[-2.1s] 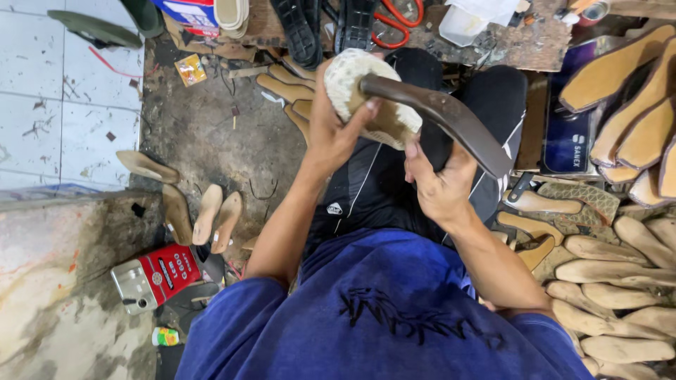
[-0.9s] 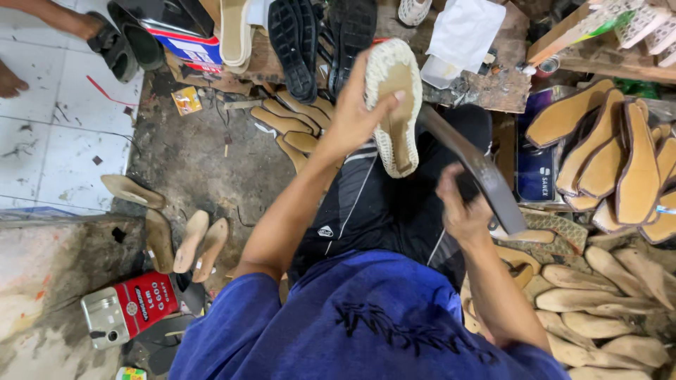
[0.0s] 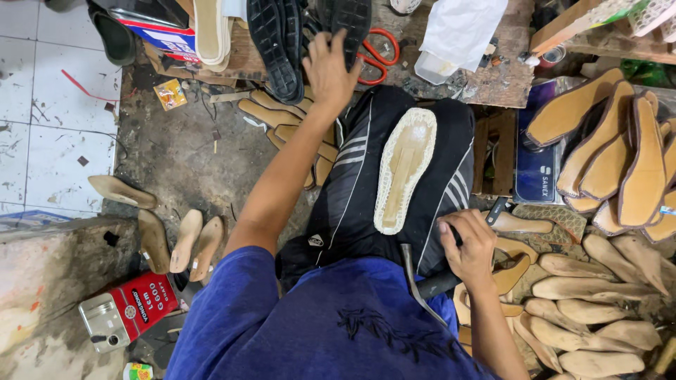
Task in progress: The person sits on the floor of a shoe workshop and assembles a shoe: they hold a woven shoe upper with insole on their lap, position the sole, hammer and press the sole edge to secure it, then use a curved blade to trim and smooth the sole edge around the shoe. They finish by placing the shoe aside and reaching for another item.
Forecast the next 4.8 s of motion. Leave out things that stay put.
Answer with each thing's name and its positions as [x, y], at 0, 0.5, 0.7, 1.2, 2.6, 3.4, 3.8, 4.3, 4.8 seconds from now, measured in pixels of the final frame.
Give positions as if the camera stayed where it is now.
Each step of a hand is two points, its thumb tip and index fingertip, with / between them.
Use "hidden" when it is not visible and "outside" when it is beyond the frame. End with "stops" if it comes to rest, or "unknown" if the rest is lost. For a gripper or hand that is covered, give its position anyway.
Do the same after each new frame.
cream woven shoe upper on wooden last: [405, 170] [405, 170] [405, 170] [405, 170] [379, 142] [380, 136] [380, 134] [370, 133] [351, 135]
black rubber shoe sole: hidden hidden hidden [458, 174] [415, 171] [393, 170] [391, 170] [382, 171] [356, 163]
left hand: [359, 55]/[340, 21] [331, 10]/[319, 1] [320, 12]/outside [406, 137]/[399, 110] [388, 124]/[397, 82] [405, 138]/[402, 100] [401, 138]/[399, 104] [384, 139]/[388, 105] [344, 115]/[353, 91]
right hand: [445, 221]/[445, 221] [441, 211]/[440, 211] [449, 206]/[447, 207] [453, 188]/[455, 168] [425, 173]/[419, 152] [406, 168]/[399, 148] [402, 167]/[396, 149] [387, 165]/[382, 166] [356, 168]/[353, 163]

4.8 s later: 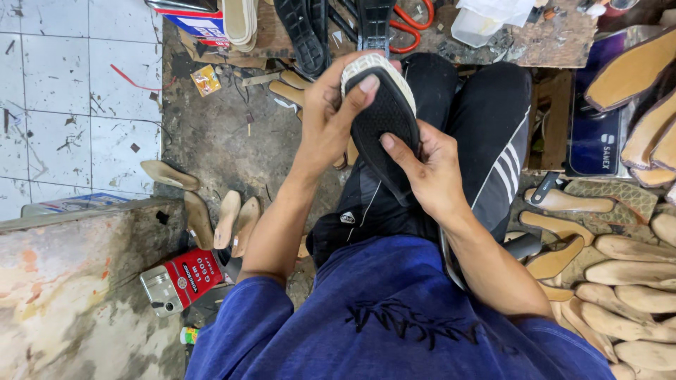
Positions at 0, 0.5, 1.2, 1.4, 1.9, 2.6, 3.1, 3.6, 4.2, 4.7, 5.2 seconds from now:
cream woven shoe upper on wooden last: [380, 106] [377, 99] [374, 91] [370, 95] [370, 90] [383, 101] [459, 174] [437, 116] [449, 135] [450, 131] [452, 124]
black rubber shoe sole: [384, 133] [375, 109] [372, 105] [368, 106] [368, 100] [389, 129] [420, 138] [450, 146] [443, 181] [442, 162] [444, 152]
left hand: [371, 82]/[381, 56] [350, 56]/[364, 37] [338, 44]/[349, 42] [330, 51]/[347, 37] [332, 50]/[348, 36] [399, 130]/[381, 80] [442, 222]/[464, 243] [419, 140]/[398, 117] [446, 172]/[442, 144] [442, 150]/[435, 125] [447, 145]/[431, 123]
right hand: [385, 139]/[382, 134] [390, 132]/[390, 147] [386, 122]/[385, 141] [381, 125]/[384, 146] [380, 120]/[382, 139] [406, 152]/[410, 153] [453, 177]/[459, 160] [480, 175]/[517, 142] [457, 175]/[486, 148] [454, 159]/[477, 128] [456, 153]/[498, 92]

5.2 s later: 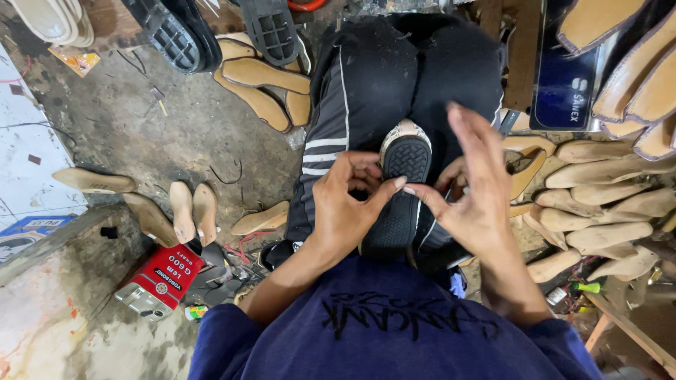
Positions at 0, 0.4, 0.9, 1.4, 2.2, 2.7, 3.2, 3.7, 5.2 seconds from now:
cream woven shoe upper on wooden last: [401, 148] [383, 252] [412, 302] [412, 248] [369, 202] [362, 189] [355, 171] [388, 162] [373, 178]
black rubber shoe sole: [396, 196] [394, 278] [417, 329] [411, 276] [367, 229] [360, 214] [361, 198] [392, 190] [377, 200]
left hand: [399, 181]/[375, 153] [412, 260]/[405, 195] [431, 325]/[421, 298] [417, 290]/[440, 290] [378, 238]/[363, 216] [373, 215]/[356, 199] [359, 196]/[334, 178] [374, 192]/[360, 172] [454, 189]/[465, 156]
right hand: [411, 191]/[454, 119] [414, 267]/[453, 188] [424, 320]/[507, 357] [423, 252]/[451, 261] [389, 212]/[409, 219] [387, 198]/[415, 191] [388, 190]/[409, 185] [420, 184]/[437, 182] [463, 186]/[485, 188]

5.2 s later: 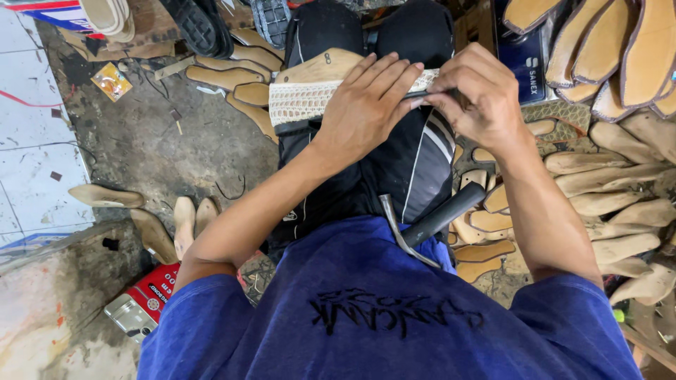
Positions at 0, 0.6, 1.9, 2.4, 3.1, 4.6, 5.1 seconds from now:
cream woven shoe upper on wooden last: [343, 93] [348, 89] [364, 104] [375, 103] [369, 97] [345, 89] [343, 93]
black rubber shoe sole: [349, 116] [357, 112] [355, 139] [368, 138] [362, 135] [349, 120] [345, 122]
left hand: [415, 103]/[418, 62] [421, 96]/[418, 64] [361, 143]/[351, 90] [351, 137]/[353, 110] [356, 149]/[349, 102] [347, 132]/[348, 108] [360, 122]/[346, 115]
right hand: [422, 97]/[438, 88] [420, 96]/[426, 65] [364, 135]/[375, 127] [360, 147]/[387, 127] [364, 138]/[375, 129] [397, 121]/[399, 94] [399, 119]/[399, 96]

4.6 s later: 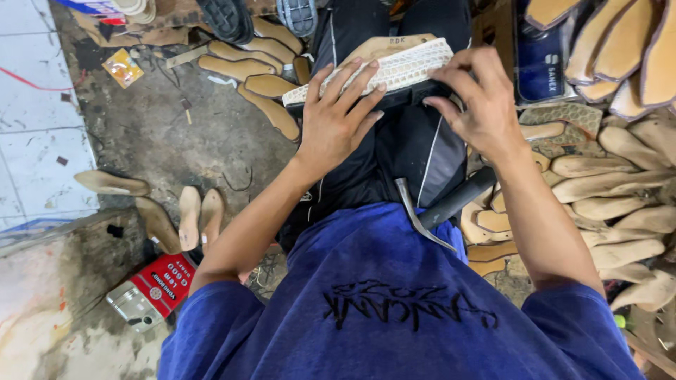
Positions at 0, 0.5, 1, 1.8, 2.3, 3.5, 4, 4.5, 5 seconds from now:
left hand: [376, 115]/[381, 88] [391, 105]/[378, 96] [388, 98]/[377, 89] [365, 116]/[359, 106] [374, 103]/[366, 96] [363, 110]/[357, 102] [367, 105]/[360, 74] [365, 114]/[359, 74] [392, 102]/[377, 58]
right hand: [428, 105]/[435, 75] [430, 103]/[435, 77] [415, 96]/[415, 59] [396, 111]/[402, 96] [394, 101]/[402, 73] [376, 108]/[390, 96] [378, 107]/[384, 70] [391, 115]/[380, 58] [399, 105]/[387, 56]

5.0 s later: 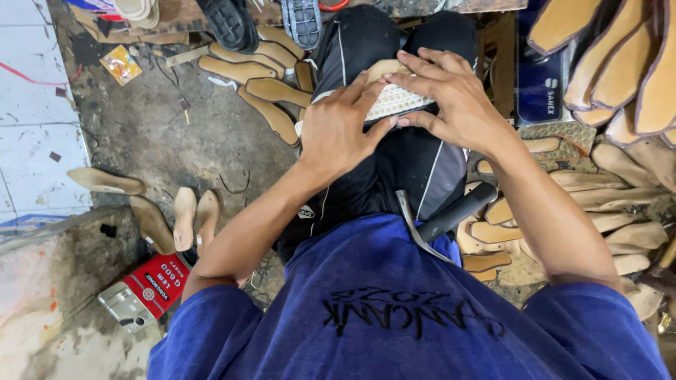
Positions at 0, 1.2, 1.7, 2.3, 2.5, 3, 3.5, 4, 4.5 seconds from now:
cream woven shoe upper on wooden last: [389, 95] [378, 126] [358, 96] [350, 117] [361, 123] [370, 162] [373, 165] [377, 158] [379, 154]
cobbler's hammer with curved metal head: [433, 227] [433, 227] [433, 227] [430, 232] [432, 236] [471, 194] [452, 172] [448, 146] [465, 143]
black rubber shoe sole: [389, 119] [375, 155] [345, 118] [352, 119] [365, 125] [395, 161] [398, 159] [403, 151] [405, 145]
left hand: [394, 123]/[380, 79] [325, 151]/[328, 119] [286, 74]/[296, 32] [303, 32]/[376, 14] [324, 36]/[395, 22] [394, 70]/[409, 92] [392, 65]/[411, 105] stops
right hand: [400, 126]/[391, 78] [412, 161]/[392, 117] [394, 162]/[393, 102] [441, 247]/[417, 228] [448, 251]/[427, 231] [447, 188]/[441, 167] [429, 164]/[423, 151] [429, 132]/[418, 123] [430, 133]/[427, 132]

